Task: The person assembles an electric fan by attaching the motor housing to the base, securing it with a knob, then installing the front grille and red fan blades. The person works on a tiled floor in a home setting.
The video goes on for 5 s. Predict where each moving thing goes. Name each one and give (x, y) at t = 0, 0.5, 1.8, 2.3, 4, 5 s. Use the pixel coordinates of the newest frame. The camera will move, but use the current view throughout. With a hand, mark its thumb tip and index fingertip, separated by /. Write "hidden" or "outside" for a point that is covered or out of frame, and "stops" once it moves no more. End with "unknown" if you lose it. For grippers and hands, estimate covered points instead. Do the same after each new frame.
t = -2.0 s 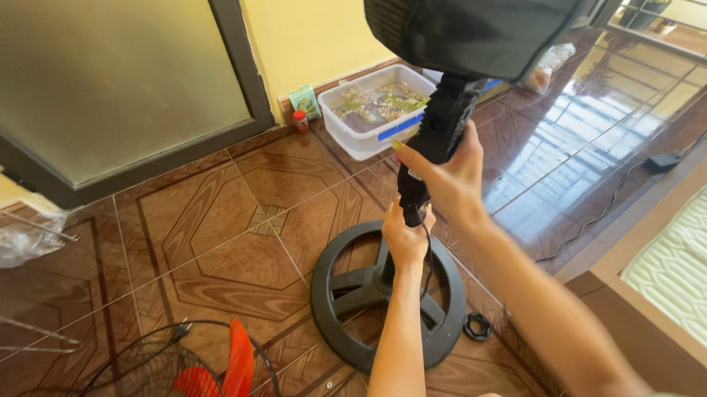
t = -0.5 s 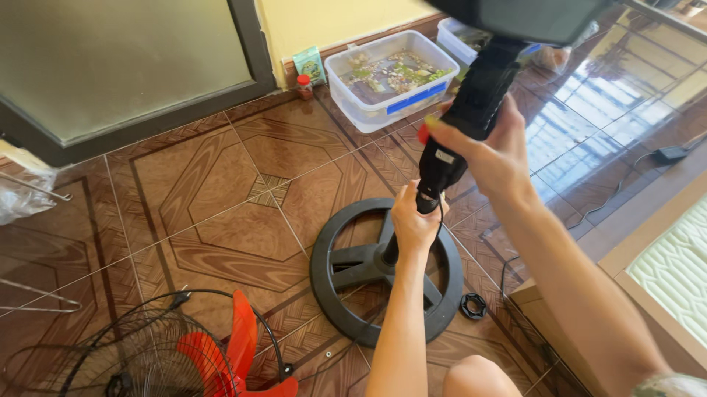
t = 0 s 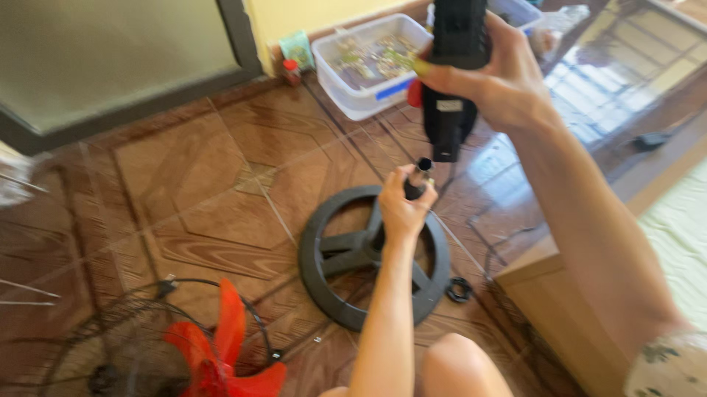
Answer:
black fan motor housing with control column: (460, 39) (496, 59) (486, 52) (489, 47) (495, 49) (495, 49)
left hand: (432, 186)/(417, 173) (437, 184)/(422, 170) (439, 182)/(426, 167) (440, 180)/(427, 166) (295, 238)/(280, 224) (283, 341)/(278, 340)
right hand: (430, 83)/(443, 48) (459, 84)/(470, 61) (467, 68)/(463, 56) (468, 66)/(459, 55) (418, 186)/(433, 166) (335, 323)/(335, 318)

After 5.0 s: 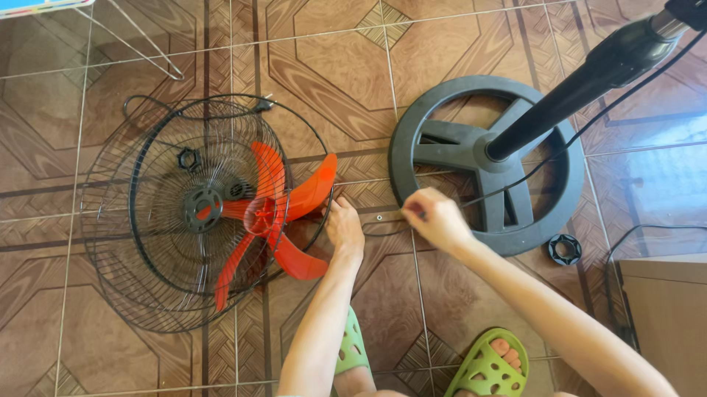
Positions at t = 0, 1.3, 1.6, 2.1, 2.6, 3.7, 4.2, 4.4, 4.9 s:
black knob with metal bolt: hidden hidden (652, 115) (697, 125) outside outside outside outside outside
left hand: (345, 209)/(341, 205) (534, 111)/(542, 115) (586, 110)/(589, 113) (620, 134)/(627, 125) (632, 121)/(618, 103) outside outside outside outside
right hand: (408, 214)/(411, 209) (567, 140)/(576, 133) (624, 133)/(633, 119) (626, 153)/(651, 109) outside outside outside outside outside

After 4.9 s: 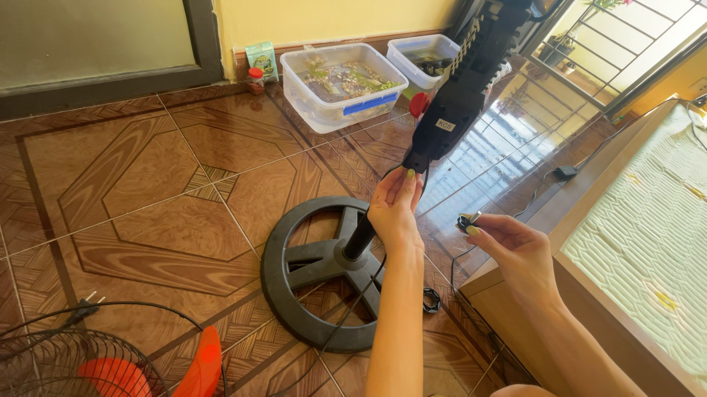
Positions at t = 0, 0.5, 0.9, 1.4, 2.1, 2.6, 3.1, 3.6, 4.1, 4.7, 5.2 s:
black knob with metal bolt: (465, 222) (464, 226) (465, 227) (462, 230) (455, 227) (435, 202) (440, 201) (443, 202) (440, 207) (434, 206) (432, 205)
right hand: (476, 232)/(473, 218) (475, 235)/(471, 222) (476, 237)/(471, 223) (471, 240)/(467, 226) (460, 242)/(458, 217) (440, 217)/(438, 202) (442, 216)/(439, 203) (446, 216)/(443, 203) (444, 220)/(440, 208) (439, 221)/(436, 208) (438, 220)/(435, 205)

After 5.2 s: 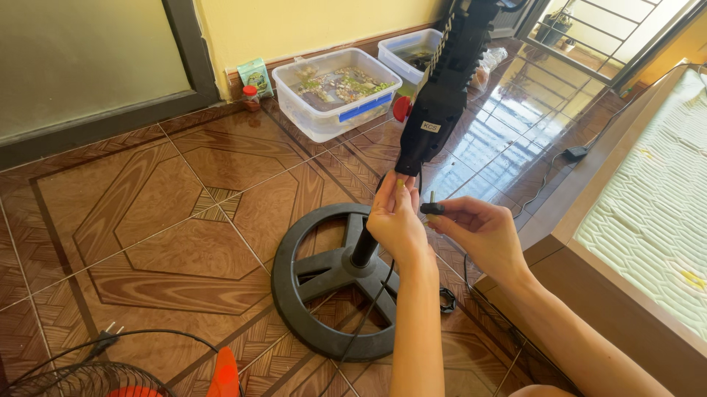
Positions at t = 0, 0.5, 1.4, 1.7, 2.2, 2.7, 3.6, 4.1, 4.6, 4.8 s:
black knob with metal bolt: (432, 207) (421, 198) (431, 199) (425, 194) (405, 183) stops
left hand: (402, 185)/(398, 172) (401, 188)/(383, 174) (402, 180)/(376, 172) (396, 183)/(382, 173) (400, 185)/(384, 176) (395, 183)/(385, 175) (387, 182)/(386, 176) (390, 179)/(387, 178) (388, 181)/(387, 178) (399, 184)/(386, 177)
right hand: (439, 223)/(435, 208) (430, 210)/(426, 196) (437, 215)/(435, 201) (433, 207)/(429, 196) (412, 195)/(410, 182) (412, 186)/(428, 172) (404, 196)/(416, 183) (401, 195)/(427, 180) (406, 197)/(402, 173) (406, 193)/(416, 172)

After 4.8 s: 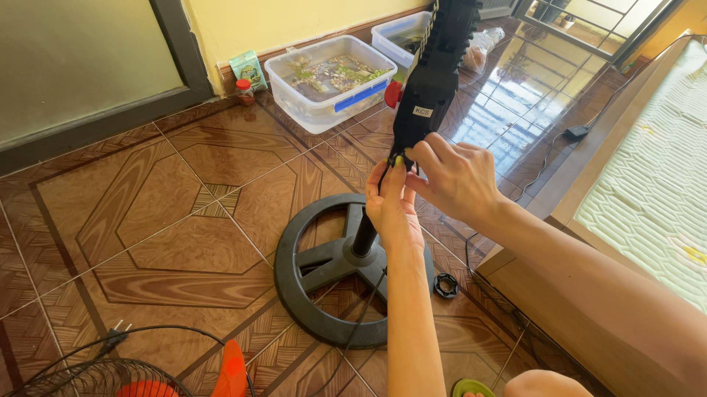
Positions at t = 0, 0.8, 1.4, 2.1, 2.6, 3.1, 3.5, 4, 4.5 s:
left hand: (398, 167)/(385, 161) (405, 169)/(383, 160) (400, 170)/(380, 163) (399, 170)/(378, 164) (395, 169)/(376, 162) (403, 172)/(375, 162) (400, 173)/(374, 164) stops
right hand: (405, 177)/(414, 154) (410, 186)/(391, 152) (404, 176)/(396, 161) (399, 173)/(408, 148) (391, 177)/(401, 144) (410, 193)/(401, 150) (416, 180)/(390, 150) (408, 177)/(385, 150) (402, 182)/(376, 151)

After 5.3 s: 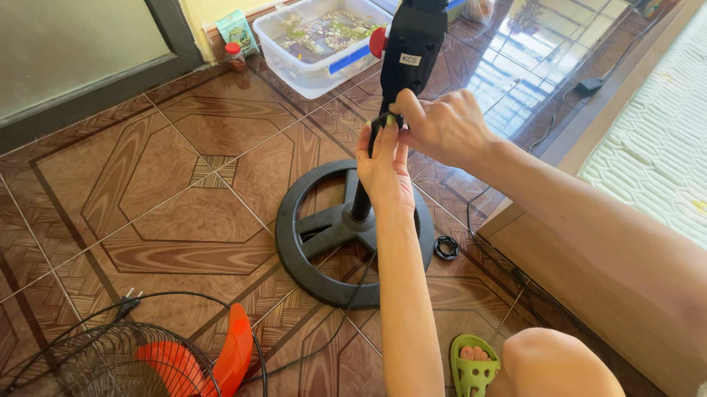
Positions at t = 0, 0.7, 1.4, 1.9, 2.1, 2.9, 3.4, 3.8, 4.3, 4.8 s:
left hand: (392, 131)/(369, 126) (400, 129)/(376, 123) (388, 129)/(380, 116) (380, 131)/(375, 122) (370, 134)/(374, 122) (359, 140)/(377, 120) (358, 140)/(377, 121) (380, 130)/(380, 117) (370, 128)/(382, 119) (365, 133)/(378, 118)
right hand: (389, 129)/(400, 102) (415, 139)/(392, 106) (415, 132)/(420, 113) (406, 140)/(382, 115) (392, 133)/(408, 122) (375, 131)/(413, 132) (386, 132)/(398, 111) (391, 143)/(396, 109) (398, 150)/(405, 103) (406, 152)/(398, 110)

